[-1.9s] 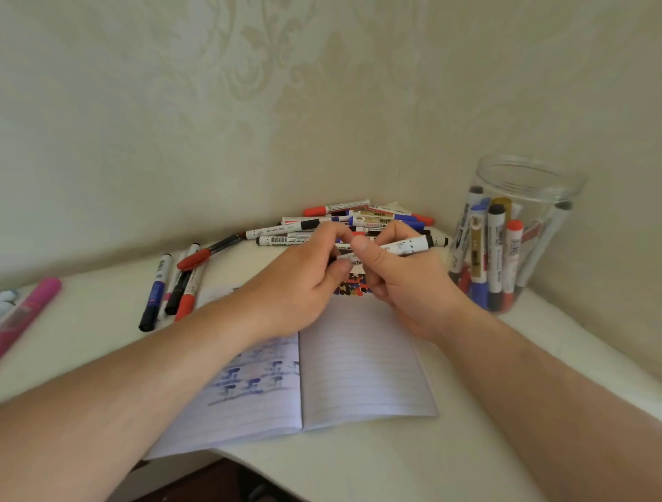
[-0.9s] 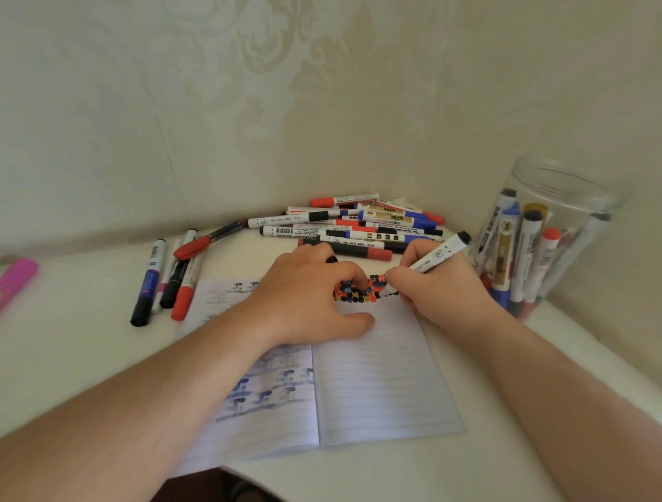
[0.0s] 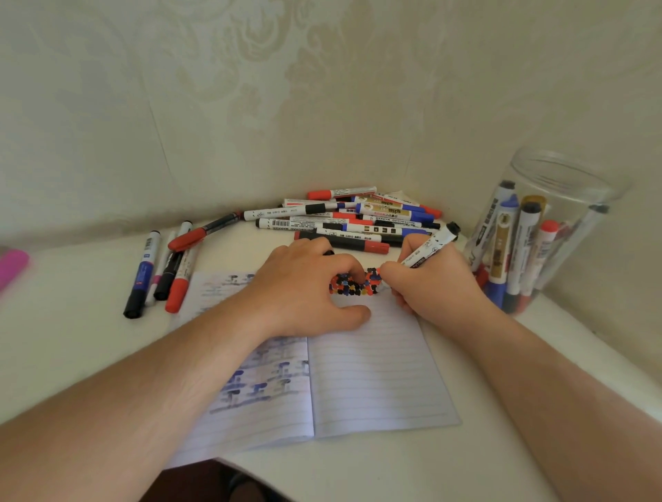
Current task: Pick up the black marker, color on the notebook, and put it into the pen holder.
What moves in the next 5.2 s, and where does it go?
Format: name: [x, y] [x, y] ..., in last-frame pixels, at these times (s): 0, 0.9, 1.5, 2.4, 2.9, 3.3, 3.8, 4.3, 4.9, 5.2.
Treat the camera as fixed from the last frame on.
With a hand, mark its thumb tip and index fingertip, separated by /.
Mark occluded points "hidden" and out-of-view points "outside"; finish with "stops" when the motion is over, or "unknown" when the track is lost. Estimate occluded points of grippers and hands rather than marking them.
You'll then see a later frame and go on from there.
white marker with black cap: [424, 252] [426, 251] [421, 245] [385, 251] [379, 244] [642, 62] [550, 261] stops
thick black marker with red cap: [341, 242] [341, 242] [341, 242] [341, 242] [341, 242] [341, 242] [341, 242] [376, 249] [400, 235] [445, 236]
left hand: [372, 308]/[368, 274] [360, 283]/[369, 264] [353, 274]/[340, 249] [365, 308]/[358, 275] [355, 293]/[340, 272] [371, 303]/[347, 291] [361, 278]/[353, 277] [337, 248]/[334, 232] [341, 223]/[349, 215] [363, 219]/[393, 203]
right hand: [386, 268]/[401, 271] [391, 265]/[405, 269] [373, 245]/[386, 249] [375, 243]/[402, 204] [368, 245]/[408, 193] [610, 85]/outside [578, 162]/[567, 217] [415, 191]/[401, 193] [410, 216]/[397, 217] [369, 245]/[361, 249]

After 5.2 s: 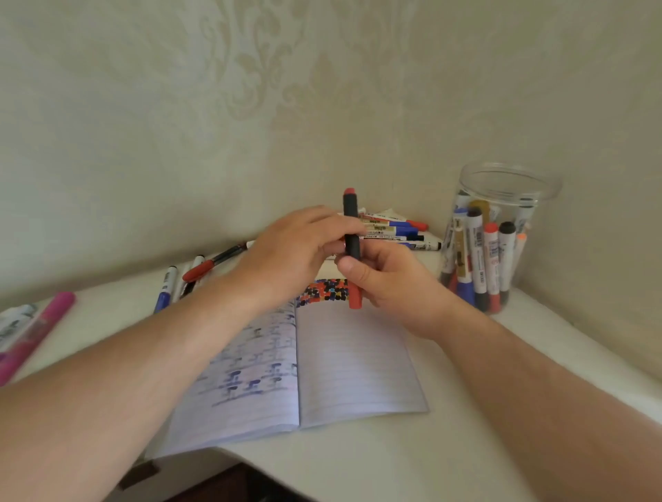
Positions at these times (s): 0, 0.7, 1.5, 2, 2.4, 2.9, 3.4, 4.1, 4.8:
thick black marker with red cap: [353, 246] [381, 261] [402, 257] [397, 261] [397, 261] [399, 261] [402, 253] [378, 248] [355, 264]
left hand: [336, 239]/[360, 222] [363, 279]/[345, 278] [355, 330]/[353, 293] [355, 328]/[354, 290] [355, 328]/[354, 289] [355, 328]/[354, 289] [321, 283]/[331, 254] [326, 280]/[318, 275] [340, 313]/[318, 293]
right hand: [342, 260]/[337, 264] [346, 264]/[365, 270] [360, 275]/[380, 276] [362, 277]/[385, 279] [363, 279]/[384, 279] [363, 279]/[384, 280] [357, 259]/[374, 261] [359, 252]/[348, 252] [342, 261]/[374, 218]

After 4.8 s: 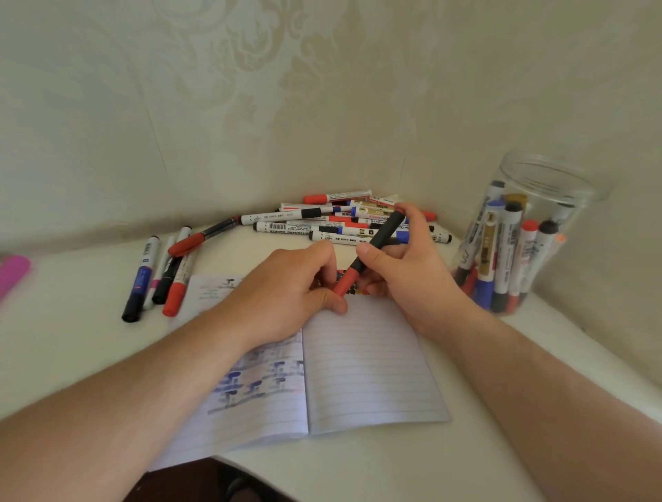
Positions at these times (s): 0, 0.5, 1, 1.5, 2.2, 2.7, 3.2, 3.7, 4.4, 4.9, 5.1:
thick black marker with red cap: [370, 252] [429, 173] hidden hidden [552, 212] stops
white barcode marker with black cap: [350, 238] [350, 238] [350, 238] [360, 241] [398, 222] [409, 244] [401, 248] [461, 237] [436, 252] [432, 254] [430, 253]
left hand: [352, 304]/[329, 281] [355, 316]/[342, 292] [358, 315]/[345, 294] [340, 241]/[343, 228] [372, 228]/[365, 179] [376, 273]/[368, 251] [373, 265]/[359, 263] [360, 297]/[357, 266] [358, 313]/[356, 275] stops
right hand: [357, 247]/[393, 202] [429, 162]/[472, 67] [571, 155]/[577, 215] [588, 147]/[564, 171] [370, 231]/[382, 248] [364, 234]/[387, 250] [356, 245]/[379, 257] [401, 228]/[409, 245] [391, 264]/[411, 270] [391, 270]/[409, 272] [387, 271]/[408, 272]

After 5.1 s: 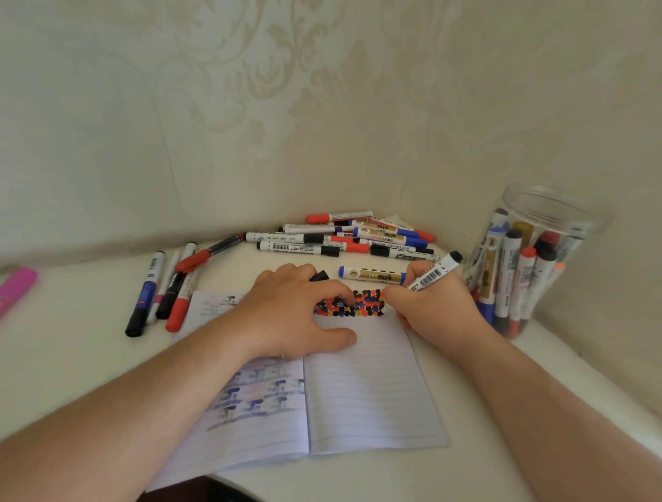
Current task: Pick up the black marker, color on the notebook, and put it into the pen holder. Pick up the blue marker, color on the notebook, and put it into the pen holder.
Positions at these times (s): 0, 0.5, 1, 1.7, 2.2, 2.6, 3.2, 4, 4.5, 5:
white barcode marker with black cap: [429, 276] [429, 278] [436, 272] [380, 278] [370, 280] [368, 274] [567, 197] [568, 263] stops
blue-capped marker with gold label: [376, 275] [376, 275] [376, 275] [376, 275] [376, 275] [376, 275] [376, 275] [376, 275] [399, 252] [370, 260]
left hand: [360, 331]/[359, 294] [359, 332]/[359, 295] [336, 296]/[349, 263] [336, 300]/[332, 284] [359, 349]/[333, 312] [359, 347]/[323, 306] [365, 334]/[323, 314] [348, 293]/[335, 300] [345, 296]/[341, 265] [340, 282]/[339, 274]
right hand: [387, 292]/[408, 295] [386, 293]/[408, 296] [390, 283]/[413, 289] [373, 273]/[363, 273] [363, 271]/[390, 235] [361, 265]/[389, 216] [571, 185]/[567, 183] [406, 264]/[391, 247] [358, 255]/[376, 255] [323, 270]/[356, 274]

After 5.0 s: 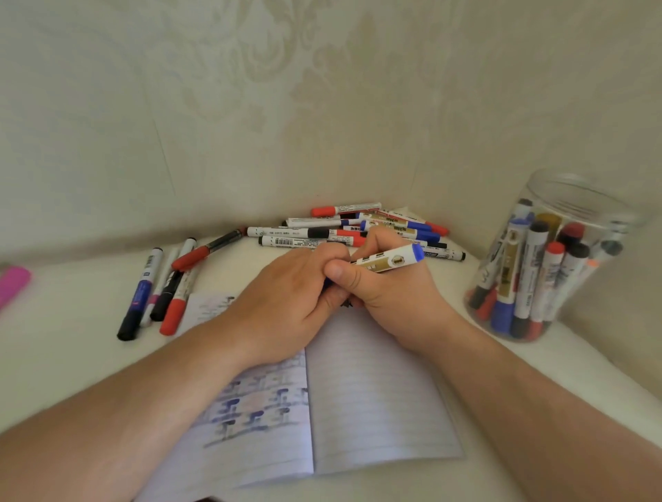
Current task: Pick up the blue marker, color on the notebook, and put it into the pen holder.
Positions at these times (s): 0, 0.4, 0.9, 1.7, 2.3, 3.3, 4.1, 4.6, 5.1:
blue-capped marker with gold label: [381, 263] [378, 264] [461, 267] [443, 271] [444, 273] [416, 271] [382, 283] [374, 280] [635, 175]
left hand: [347, 282]/[345, 272] [356, 284]/[342, 260] [350, 334]/[356, 294] [352, 335]/[355, 296] [353, 335]/[357, 296] [331, 286]/[332, 268] [358, 347]/[354, 300] [353, 352]/[334, 305] [358, 316]/[340, 309]
right hand: [328, 268]/[365, 272] [339, 268]/[362, 269] [410, 285]/[426, 280] [405, 284]/[429, 289] [402, 282]/[427, 291] [425, 262]/[389, 261] [398, 259]/[414, 244] [383, 259]/[401, 233] [657, 146]/outside

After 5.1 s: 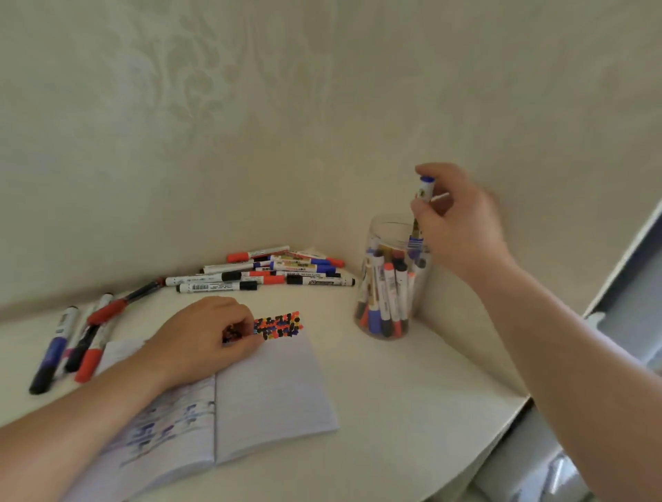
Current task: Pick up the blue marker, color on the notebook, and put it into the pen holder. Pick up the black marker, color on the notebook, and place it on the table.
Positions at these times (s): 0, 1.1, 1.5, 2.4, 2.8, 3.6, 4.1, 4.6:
blue-capped marker with gold label: [420, 215] [411, 286] stops
slim black marker with red cap: [126, 301] [126, 292] [126, 289] [326, 290] [325, 296] [323, 299] [326, 298] [286, 297]
left hand: [260, 335]/[248, 334] [179, 289]/[183, 264] [128, 289]/[119, 289] [253, 355]/[252, 323] [255, 355]/[252, 326] [255, 355]/[252, 326] [255, 353]/[252, 326] [231, 332]/[222, 313]
right hand: [422, 199]/[418, 169] [287, 287]/[289, 282] [282, 283]/[279, 287] [304, 299]/[311, 305] [311, 305]/[314, 309] [306, 310]/[317, 311] [310, 309]/[319, 312] [277, 303]/[276, 293]

